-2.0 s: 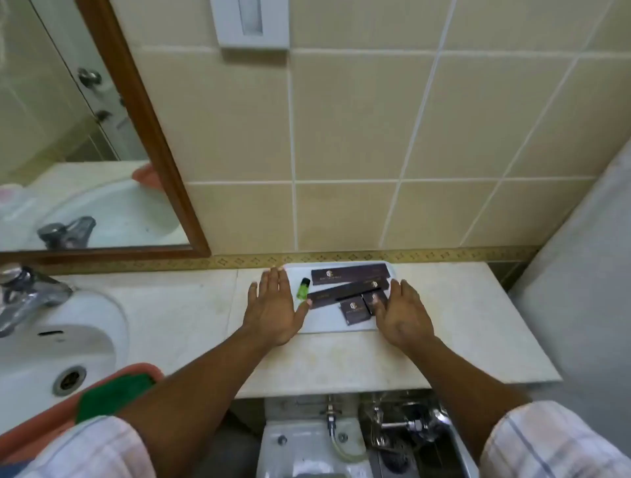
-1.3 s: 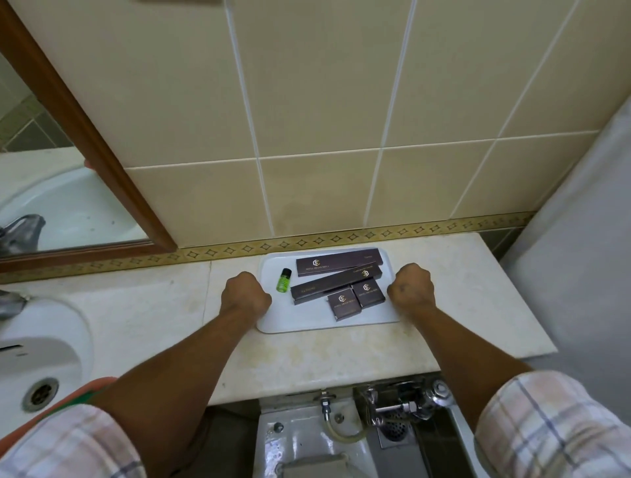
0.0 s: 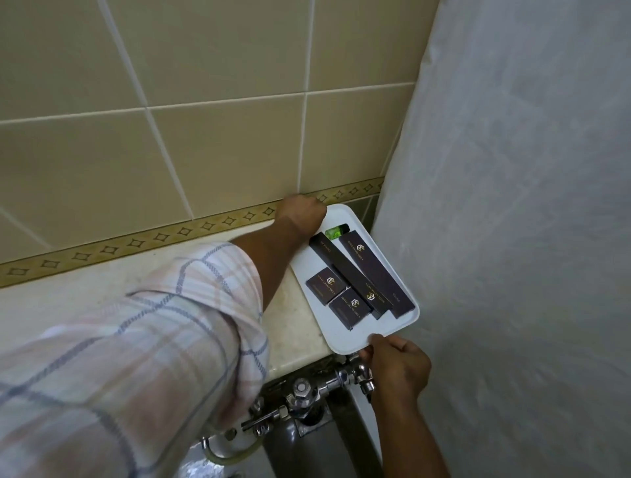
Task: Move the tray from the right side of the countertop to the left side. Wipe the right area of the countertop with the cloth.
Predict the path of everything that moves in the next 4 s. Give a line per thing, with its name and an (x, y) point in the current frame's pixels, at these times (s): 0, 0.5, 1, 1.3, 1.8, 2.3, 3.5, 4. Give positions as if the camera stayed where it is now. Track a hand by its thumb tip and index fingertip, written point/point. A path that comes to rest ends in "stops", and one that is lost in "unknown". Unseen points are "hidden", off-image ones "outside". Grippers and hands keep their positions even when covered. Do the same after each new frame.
white tray with toiletries: (355, 279) (330, 273) stops
green cloth: hidden hidden outside outside outside outside (66, 326) (208, 289)
left hand: (306, 213)/(307, 217) (205, 259)/(197, 216) outside outside outside outside outside outside
right hand: (371, 339)/(377, 337) (263, 272)/(298, 244) outside outside outside outside outside (142, 292)/(167, 261)

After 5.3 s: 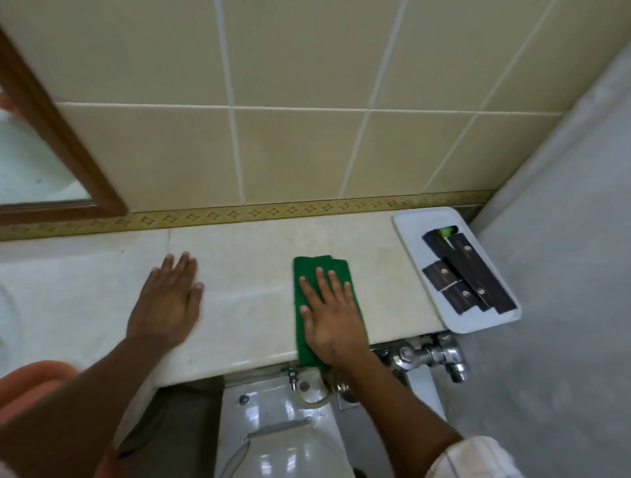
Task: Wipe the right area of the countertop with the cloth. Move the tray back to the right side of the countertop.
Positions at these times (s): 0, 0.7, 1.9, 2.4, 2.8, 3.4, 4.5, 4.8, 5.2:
white tray with toiletries: (456, 268) (456, 268) (456, 268) (456, 268) (456, 268) (456, 268) (464, 271) (456, 271) (349, 266)
green cloth: (327, 307) (383, 305) (323, 302) (285, 267) (239, 292) (128, 287) hidden hidden (130, 283)
left hand: (198, 282)/(191, 257) (200, 281)/(190, 258) (194, 280)/(189, 257) (194, 281)/(190, 257) (231, 248)/(211, 238) (134, 252)/(119, 235) (413, 207)/(410, 204) (390, 220)/(389, 213) (262, 264)/(257, 269)
right hand: (305, 305)/(307, 275) (364, 303)/(363, 275) (301, 302)/(304, 276) (263, 262)/(272, 237) (246, 303)/(278, 294) (133, 315)/(153, 304) (492, 323)/(493, 324) (507, 317)/(505, 318) (423, 273)/(418, 260)

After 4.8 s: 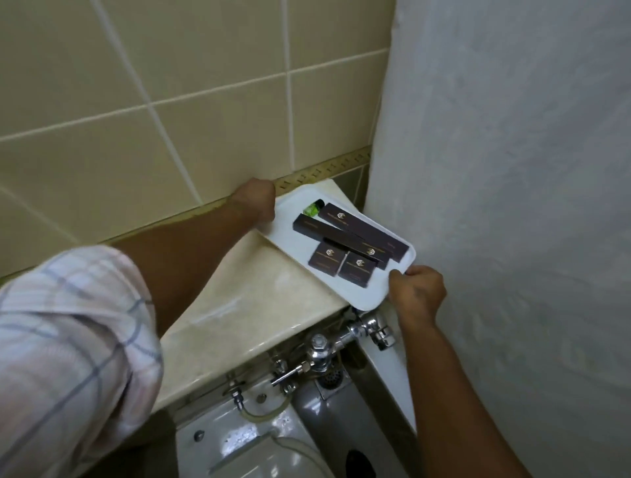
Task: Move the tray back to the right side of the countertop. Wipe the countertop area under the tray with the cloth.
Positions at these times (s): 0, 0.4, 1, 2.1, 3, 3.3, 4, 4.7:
white tray with toiletries: (336, 245) (202, 282) (134, 300) stops
green cloth: hidden outside outside (22, 370) (285, 263) (283, 236) (295, 289) (337, 235)
left hand: (264, 212)/(263, 205) (101, 312)/(100, 318) (48, 361)/(48, 364) outside/(30, 317) (236, 339)/(253, 311) stops
right hand: (395, 277)/(396, 277) (297, 259)/(294, 247) (226, 257)/(224, 259) (37, 420)/(58, 399) (254, 263)/(260, 237) (249, 239)/(251, 218) (266, 298)/(266, 269) (311, 235)/(312, 213)

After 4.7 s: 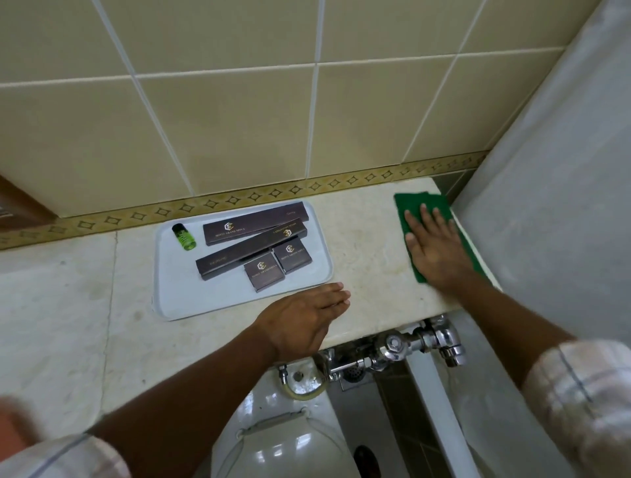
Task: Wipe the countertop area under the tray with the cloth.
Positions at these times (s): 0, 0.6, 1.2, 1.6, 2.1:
green cloth: (437, 239) (392, 226) (416, 294) (412, 292) (198, 350)
left hand: (328, 321)/(348, 300) (330, 321)/(348, 300) (387, 271)/(394, 252) (403, 257)/(396, 249) (148, 411)/(122, 393)
right hand: (411, 233)/(412, 210) (364, 220)/(365, 199) (427, 299)/(464, 301) (412, 325)/(415, 319) (232, 306)/(224, 278)

